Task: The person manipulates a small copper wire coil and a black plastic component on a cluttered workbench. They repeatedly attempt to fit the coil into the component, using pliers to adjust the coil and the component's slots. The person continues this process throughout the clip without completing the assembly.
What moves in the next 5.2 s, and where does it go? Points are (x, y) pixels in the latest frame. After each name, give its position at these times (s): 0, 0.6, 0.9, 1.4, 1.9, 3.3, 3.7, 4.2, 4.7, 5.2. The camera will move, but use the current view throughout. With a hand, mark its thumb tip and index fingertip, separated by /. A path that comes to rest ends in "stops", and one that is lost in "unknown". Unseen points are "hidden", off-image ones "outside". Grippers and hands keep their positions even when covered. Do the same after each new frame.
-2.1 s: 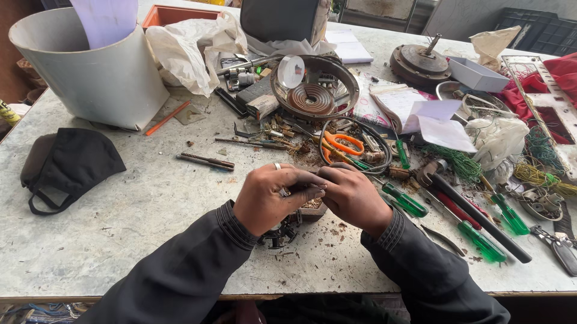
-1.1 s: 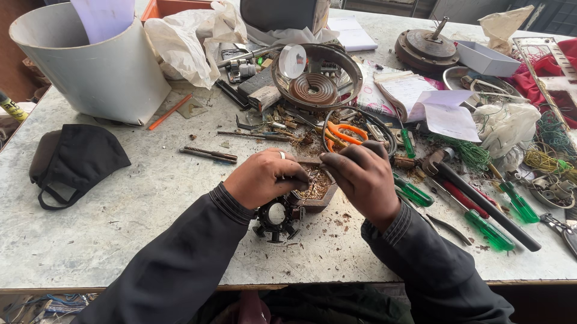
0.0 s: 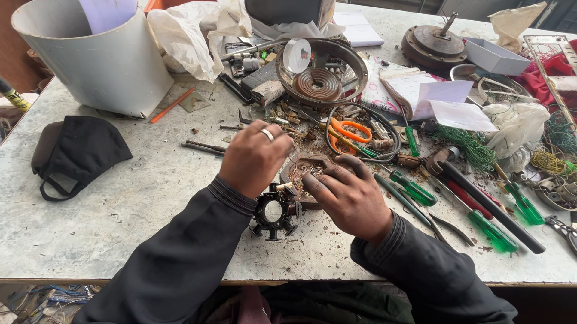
small copper wire coil: (294, 151) (315, 167) (301, 154) (308, 161) (317, 166) (305, 153) (313, 159) (322, 174) (323, 179) (320, 164)
black spoked stator ring: (274, 213) (274, 213) (274, 213) (270, 232) stops
left hand: (290, 148)/(286, 142) (315, 174)/(305, 169) (301, 152)/(285, 152) (304, 161)/(317, 143) (310, 165)/(325, 151) (307, 157)/(295, 150) (308, 160)/(296, 150) (324, 189)/(310, 177) (320, 184)/(317, 174) (313, 166)/(314, 162)
right hand: (318, 195)/(303, 173) (326, 172)/(315, 150) (322, 182)/(309, 161) (316, 182)/(309, 167) (325, 171)/(325, 164) (315, 185)/(311, 166) (310, 183)/(315, 157) (318, 188)/(318, 165) (318, 187)/(319, 176) (314, 180)/(316, 172)

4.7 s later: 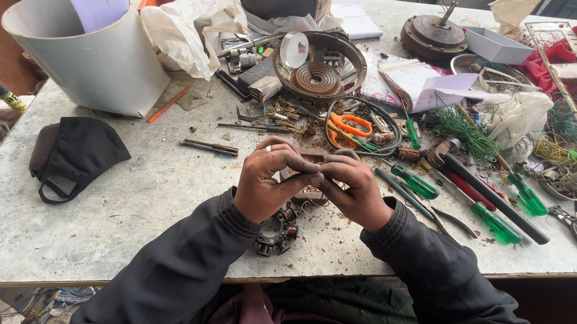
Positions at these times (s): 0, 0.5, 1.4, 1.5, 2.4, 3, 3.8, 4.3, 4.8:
small copper wire coil: (319, 175) (316, 159) (305, 153) (304, 151) (314, 163) (315, 157) (317, 160) (312, 164) (316, 154)
left hand: (317, 180)/(312, 170) (309, 162)/(310, 157) (307, 160)/(305, 143) (305, 157)/(300, 140) (310, 168)/(309, 162) (305, 163)/(309, 151) (307, 167)/(310, 153) (305, 164)/(305, 156) (304, 165)/(313, 145)
right hand: (316, 183)/(316, 172) (311, 176)/(313, 168) (313, 176)/(305, 151) (317, 171)/(308, 149) (323, 172)/(320, 162) (318, 174)/(325, 156) (320, 169)/(320, 151) (317, 171)/(320, 162) (332, 159)/(329, 150)

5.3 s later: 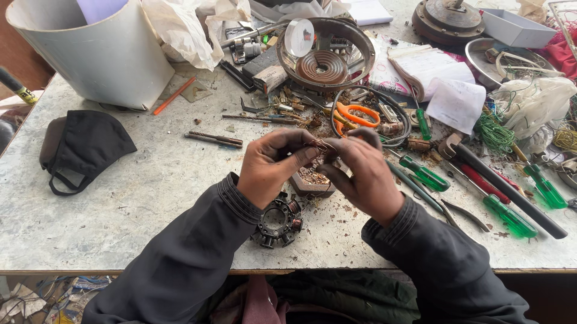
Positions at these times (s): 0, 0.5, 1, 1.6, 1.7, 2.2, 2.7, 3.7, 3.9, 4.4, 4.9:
small copper wire coil: (323, 147) (322, 158) (323, 154) (321, 169) (322, 169) (315, 150) (322, 155) (278, 127) (296, 146) (324, 154) (322, 158)
left hand: (312, 154)/(313, 138) (310, 165)/(317, 151) (312, 161)/(319, 136) (318, 185)/(320, 162) (318, 177)/(317, 167) (309, 156)/(311, 140) (317, 161)/(321, 138) (261, 122)/(266, 111) (286, 139)/(293, 132) (313, 162)/(314, 152) (309, 169)/(315, 160)
right hand: (321, 170)/(326, 143) (326, 163)/(324, 154) (325, 164)/(328, 160) (326, 183)/(335, 180) (321, 182)/(331, 179) (325, 160)/(326, 145) (324, 167)/(329, 160) (329, 155)/(329, 127) (338, 147)/(337, 127) (334, 156)/(333, 145) (326, 165)/(325, 143)

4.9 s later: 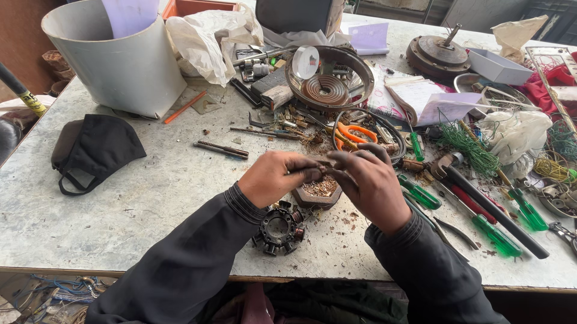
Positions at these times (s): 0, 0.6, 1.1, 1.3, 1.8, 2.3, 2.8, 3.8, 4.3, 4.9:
small copper wire coil: (325, 167) (310, 141) (325, 164) (328, 168) (327, 166) (328, 165) (328, 167) (337, 167) (331, 171) (332, 170)
left hand: (314, 177)/(319, 170) (299, 141)/(308, 133) (315, 174)/(324, 152) (319, 181)/(328, 167) (316, 171)/(321, 160) (318, 172)/(324, 160) (318, 174)/(324, 162) (328, 175)/(332, 158) (313, 180)/(326, 163) (313, 183)/(330, 166)
right hand: (329, 174)/(330, 154) (324, 173)/(323, 161) (333, 171)/(329, 161) (329, 175)/(332, 172) (333, 173)/(332, 164) (330, 171)/(334, 158) (333, 178)/(335, 166) (340, 171)/(336, 158) (329, 179)/(333, 163) (340, 179)/(340, 175)

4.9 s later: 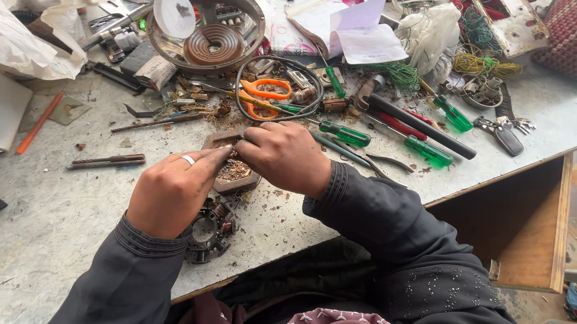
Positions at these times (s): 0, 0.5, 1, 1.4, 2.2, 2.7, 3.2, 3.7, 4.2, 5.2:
small copper wire coil: (234, 148) (217, 145) (226, 160) (219, 140) (239, 151) (228, 139) (224, 140) (217, 140) (213, 140) (221, 141)
black spoked stator ring: (205, 229) (205, 229) (205, 229) (205, 229) (205, 229) (205, 229) (205, 229) (205, 229) (228, 219) (232, 219)
left hand: (217, 171)/(228, 146) (208, 151)/(207, 136) (224, 170)/(223, 149) (207, 147)/(211, 135) (226, 155)/(233, 139) (217, 154)/(213, 137) (209, 148)/(207, 134) (203, 138)/(206, 129) (210, 145)/(208, 134) (223, 159)/(199, 111)
right hand: (248, 155)/(247, 150) (231, 152)/(230, 134) (242, 161)/(232, 152) (239, 140)/(233, 117) (240, 137)/(232, 118) (238, 140)/(234, 137) (232, 145)/(221, 125) (239, 150)/(227, 127) (253, 128)/(245, 115) (242, 147)/(237, 137)

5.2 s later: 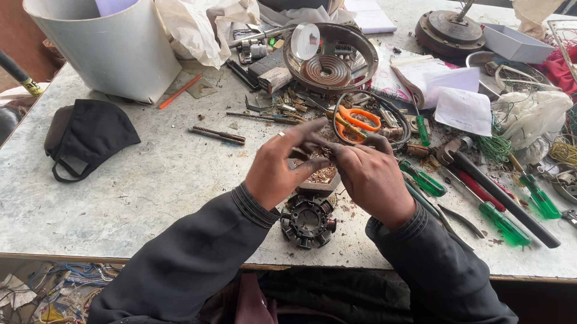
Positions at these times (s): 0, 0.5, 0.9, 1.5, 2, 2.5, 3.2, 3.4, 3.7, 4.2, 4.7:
small copper wire coil: (325, 151) (323, 150) (320, 149) (321, 170) (311, 148) (277, 134) (227, 92) (249, 108) (285, 126) (301, 148) (302, 129)
black spoked stator ring: (307, 221) (307, 221) (307, 221) (307, 221) (307, 221) (330, 217) (338, 216) (333, 220) (327, 217) (338, 217) (338, 217)
left hand: (323, 166)/(321, 122) (314, 152)/(321, 140) (313, 153)/(320, 144) (312, 162)/(322, 160) (303, 138)/(312, 138) (273, 123)/(279, 127) (217, 85)/(222, 86) (245, 106)/(247, 97) (277, 132)/(280, 116) (292, 160)/(299, 139) (286, 136)/(290, 123)
right hand: (337, 163)/(337, 152) (330, 161)/(363, 115) (345, 154)/(373, 102) (403, 165)/(389, 166) (383, 158)/(374, 145) (445, 133)/(418, 100) (404, 110)/(402, 127) (423, 111)/(455, 91) (297, 144)/(302, 103) (308, 157)/(310, 147) (316, 144)/(312, 121)

